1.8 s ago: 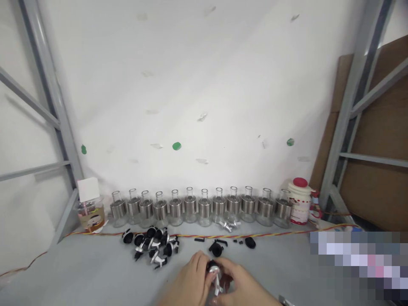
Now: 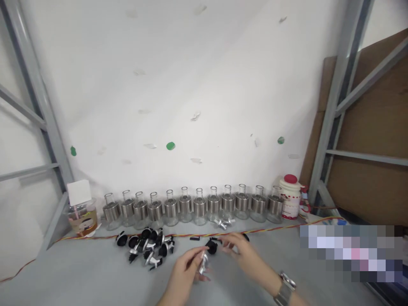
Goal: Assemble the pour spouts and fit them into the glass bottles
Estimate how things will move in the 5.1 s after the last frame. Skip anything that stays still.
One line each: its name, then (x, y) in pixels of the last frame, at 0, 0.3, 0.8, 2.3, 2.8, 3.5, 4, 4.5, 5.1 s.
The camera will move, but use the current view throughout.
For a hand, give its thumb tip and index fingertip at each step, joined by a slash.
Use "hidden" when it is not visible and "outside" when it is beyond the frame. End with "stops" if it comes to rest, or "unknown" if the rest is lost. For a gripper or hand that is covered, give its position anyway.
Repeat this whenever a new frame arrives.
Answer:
silver pour spout with black stopper: (203, 263) (202, 266) (195, 264) (202, 262) (202, 267) (202, 262) (202, 267) (186, 247) (188, 248)
left hand: (203, 251)/(207, 249) (202, 252)/(211, 261) (197, 246)/(197, 253) (203, 252)/(204, 242) (207, 260)/(209, 247) (204, 257)/(204, 241) (206, 260)/(206, 249) (195, 241)/(189, 241) (195, 241)/(191, 236)
right hand: (224, 248)/(218, 244) (241, 237)/(236, 237) (235, 234)/(232, 237) (212, 269)/(208, 260) (208, 272)/(210, 263) (206, 272)/(211, 263) (211, 278)/(210, 269) (231, 233)/(227, 230) (223, 245)/(216, 242)

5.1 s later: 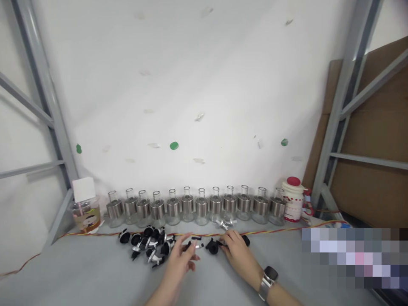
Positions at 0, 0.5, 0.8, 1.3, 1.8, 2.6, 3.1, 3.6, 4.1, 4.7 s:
silver pour spout with black stopper: (191, 247) (196, 248) (202, 254) (203, 261) (201, 258) (205, 261) (208, 266) (213, 270) (213, 267) (217, 275)
black spout flap: hidden hidden hidden (219, 244) (220, 250) (208, 255) (214, 263) (211, 269) (212, 260) (210, 264)
left hand: (197, 240)/(193, 235) (195, 240)/(197, 241) (205, 249)/(205, 247) (205, 249)/(204, 256) (202, 245)/(206, 256) (211, 257)/(203, 250) (210, 262)/(206, 258) (217, 276)/(216, 266) (213, 264)/(210, 255) (218, 268)/(213, 252)
right hand: (225, 245)/(218, 242) (231, 245)/(224, 240) (230, 244)/(224, 245) (224, 240)/(220, 239) (223, 249)/(222, 241) (216, 259)/(215, 254) (222, 255)/(227, 252) (219, 257)/(226, 261) (221, 261)/(216, 257) (215, 260)/(212, 262)

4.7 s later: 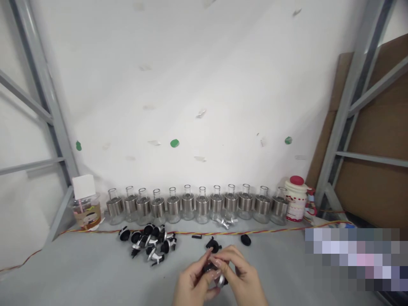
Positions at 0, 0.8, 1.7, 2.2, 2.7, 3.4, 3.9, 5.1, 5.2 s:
black spout flap: (211, 264) (210, 261) (211, 257) (214, 261) (211, 264) (216, 265) (213, 264) (215, 273) (218, 273)
left hand: (218, 268)/(213, 251) (212, 265)/(212, 254) (208, 268)/(208, 254) (212, 268)/(212, 258) (211, 266)/(212, 255) (209, 264)/(212, 261) (206, 258)/(211, 261) unknown
right hand: (216, 260)/(213, 262) (221, 265)/(214, 261) (223, 261)/(216, 258) (220, 252)/(220, 264) (223, 266)/(216, 269) (224, 268)/(219, 275) (222, 266)/(218, 275) (226, 276)/(218, 270) (226, 277)/(217, 272)

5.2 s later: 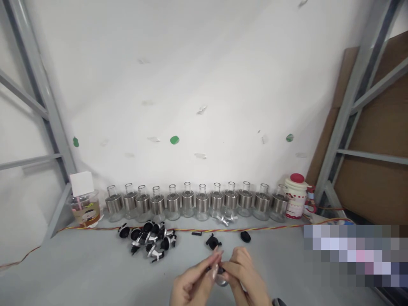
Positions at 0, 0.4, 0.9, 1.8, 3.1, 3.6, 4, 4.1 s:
silver pour spout with black stopper: (220, 276) (218, 263) (202, 262) (202, 272) hidden (144, 259) stops
black spout flap: (219, 270) (215, 252) (223, 246) (218, 265) hidden hidden hidden hidden
round black stopper: (213, 243) (213, 243) (213, 243) (213, 243) (213, 243) (213, 245) (213, 246) (207, 260)
left hand: (216, 270)/(218, 256) (230, 290)/(217, 250) (203, 245)/(205, 240) (214, 259)/(211, 272) (174, 246)/(177, 241) (183, 249)/(182, 227) (204, 249)/(196, 236) (207, 247)/(207, 250)
right hand: (226, 274)/(218, 269) (223, 253)/(219, 258) (230, 246)/(226, 251) (223, 263)/(220, 271) (231, 238)/(225, 232) (219, 252)/(210, 238) (218, 251)/(214, 247) (214, 261)/(209, 255)

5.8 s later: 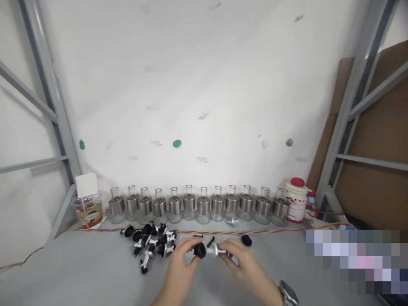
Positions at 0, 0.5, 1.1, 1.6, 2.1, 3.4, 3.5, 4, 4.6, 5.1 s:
round black stopper: (200, 250) (208, 251) (206, 255) (204, 249) (207, 254) (210, 254) (209, 253) (207, 256) (206, 264) (210, 243)
silver pour spout: (215, 251) (217, 258) (212, 261) (211, 256) (211, 261) (212, 264) (212, 265) (211, 266) (213, 270) (215, 251)
left hand: (198, 256)/(204, 239) (206, 258)/(209, 241) (208, 261)/(211, 246) (208, 257)/(210, 242) (210, 261)/(214, 247) (209, 266)/(207, 247) (209, 266)/(207, 247) (202, 250)/(202, 262) (204, 253)/(204, 267) (205, 261)/(204, 235)
right hand: (220, 254)/(213, 253) (219, 261)/(216, 268) (209, 266)/(215, 279) (209, 263)/(212, 271) (208, 264)/(211, 275) (215, 278)/(211, 250) (215, 276)/(210, 245) (210, 272)/(214, 275) (211, 274)/(211, 282) (220, 254)/(213, 263)

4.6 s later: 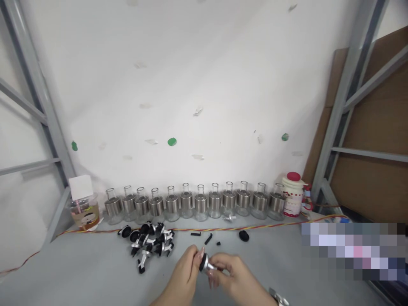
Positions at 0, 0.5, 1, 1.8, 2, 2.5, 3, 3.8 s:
round black stopper: (203, 262) (206, 241) (203, 244) (212, 264) (210, 263) (209, 257) (189, 246) (194, 252)
silver pour spout: (209, 267) (211, 248) (210, 252) (211, 275) (211, 274) (209, 268) (193, 246) (198, 252)
small black plug: hidden hidden hidden (238, 256) (238, 256) (238, 256) (228, 256) (209, 256)
left hand: (201, 251)/(201, 265) (201, 259)/(200, 233) (200, 256)/(205, 235) (204, 275)/(214, 257) (204, 274)/(214, 261) (209, 264)/(212, 257) (191, 237)/(194, 236) (198, 241)/(200, 241)
right hand: (207, 271)/(208, 279) (216, 251)/(209, 260) (215, 270)/(210, 240) (218, 286)/(208, 265) (220, 288)/(211, 269) (211, 286)/(209, 266) (238, 256)/(237, 251) (209, 256)/(215, 253)

